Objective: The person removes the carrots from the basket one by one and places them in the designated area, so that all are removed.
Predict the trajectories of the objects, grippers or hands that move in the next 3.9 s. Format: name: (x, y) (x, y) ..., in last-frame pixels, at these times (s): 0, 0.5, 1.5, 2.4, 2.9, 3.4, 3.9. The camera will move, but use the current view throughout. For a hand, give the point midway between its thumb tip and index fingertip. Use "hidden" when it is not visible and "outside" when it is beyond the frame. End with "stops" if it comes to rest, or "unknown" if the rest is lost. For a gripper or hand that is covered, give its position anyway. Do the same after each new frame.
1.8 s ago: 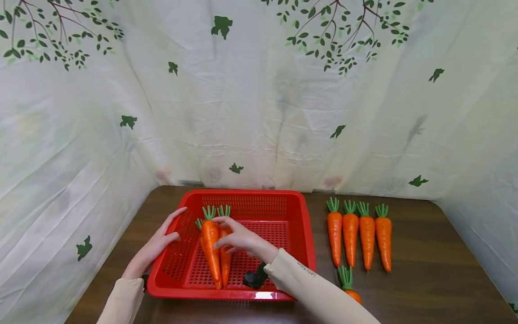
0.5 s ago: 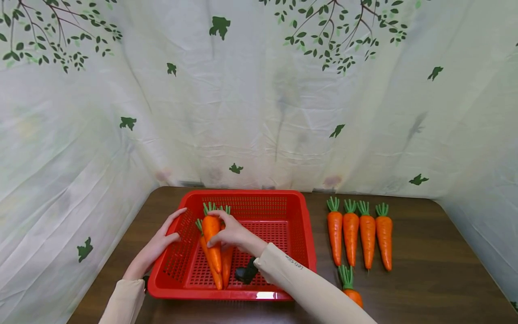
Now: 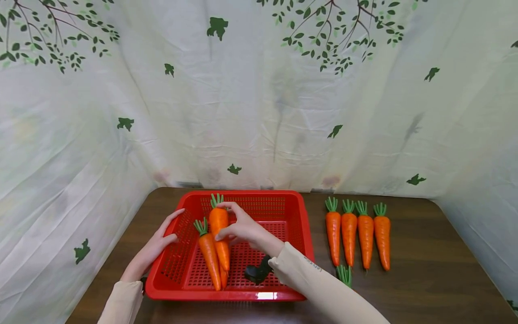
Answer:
orange toy carrot: (220, 231) (236, 232) (279, 241) (315, 253) (331, 262) (349, 274) (363, 284)
right hand: (209, 222) (226, 219) (271, 224) (309, 234) (324, 242) (343, 252) (358, 264)

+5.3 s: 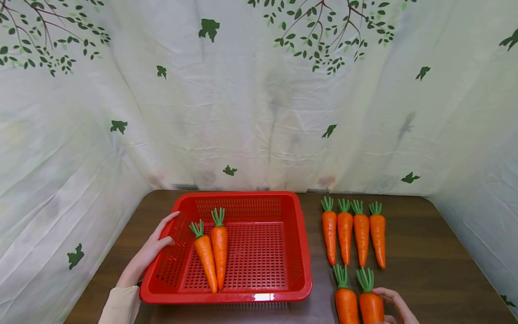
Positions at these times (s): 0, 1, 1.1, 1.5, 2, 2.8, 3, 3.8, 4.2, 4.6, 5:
right hand: (369, 302) (359, 301) (359, 300) (363, 286) (340, 260) (282, 237) (272, 236) (233, 228) (222, 224) (215, 225) (210, 229)

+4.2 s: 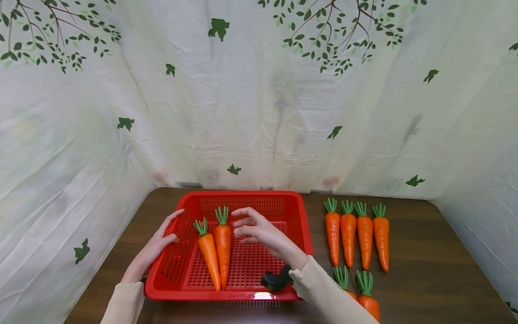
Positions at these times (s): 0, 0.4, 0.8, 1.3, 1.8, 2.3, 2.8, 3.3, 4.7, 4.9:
orange toy carrot: (223, 248) (223, 248) (223, 248) (223, 248) (224, 248) (225, 245) (225, 235) (230, 230) (273, 233) (281, 236)
right hand: (227, 222) (219, 224) (215, 227) (213, 232) (210, 235) (213, 232) (215, 221) (220, 215) (264, 214) (272, 217)

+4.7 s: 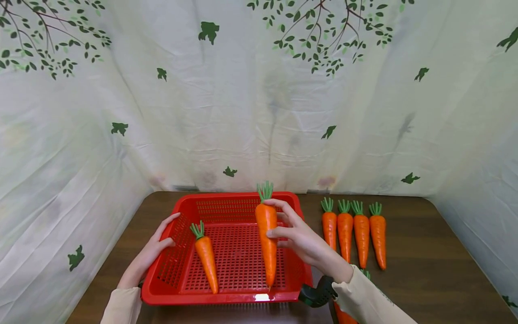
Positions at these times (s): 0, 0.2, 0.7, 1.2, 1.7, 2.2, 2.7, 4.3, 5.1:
orange toy carrot: (268, 235) (275, 237) (292, 244) (308, 253) (323, 263) (341, 274) (353, 283) hidden (390, 311)
right hand: (258, 216) (266, 218) (283, 223) (300, 231) (315, 241) (333, 251) (345, 260) unknown

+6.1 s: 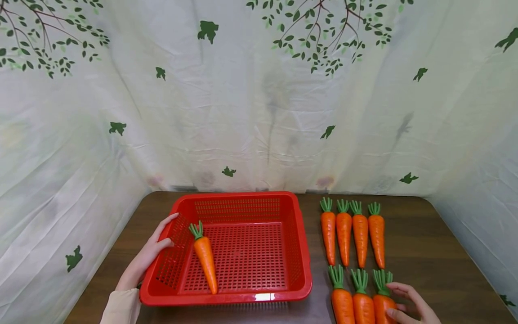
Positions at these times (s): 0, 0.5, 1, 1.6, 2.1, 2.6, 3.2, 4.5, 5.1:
right hand: (378, 293) (373, 269) (346, 250) (305, 241) (277, 233) (252, 222) (229, 220) (191, 246) (189, 255)

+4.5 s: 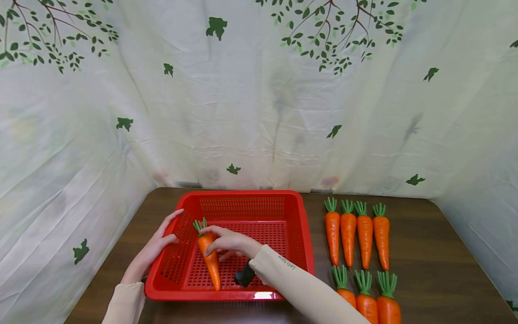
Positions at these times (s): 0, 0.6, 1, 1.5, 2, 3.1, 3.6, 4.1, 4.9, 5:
orange toy carrot: (209, 254) (210, 254) (211, 252) (211, 243) (213, 234) (237, 230) (254, 236) (271, 241) (301, 249) (306, 251)
right hand: (195, 242) (192, 251) (196, 250) (196, 237) (199, 224) (225, 216) (243, 219) (261, 223) (291, 229) (296, 231)

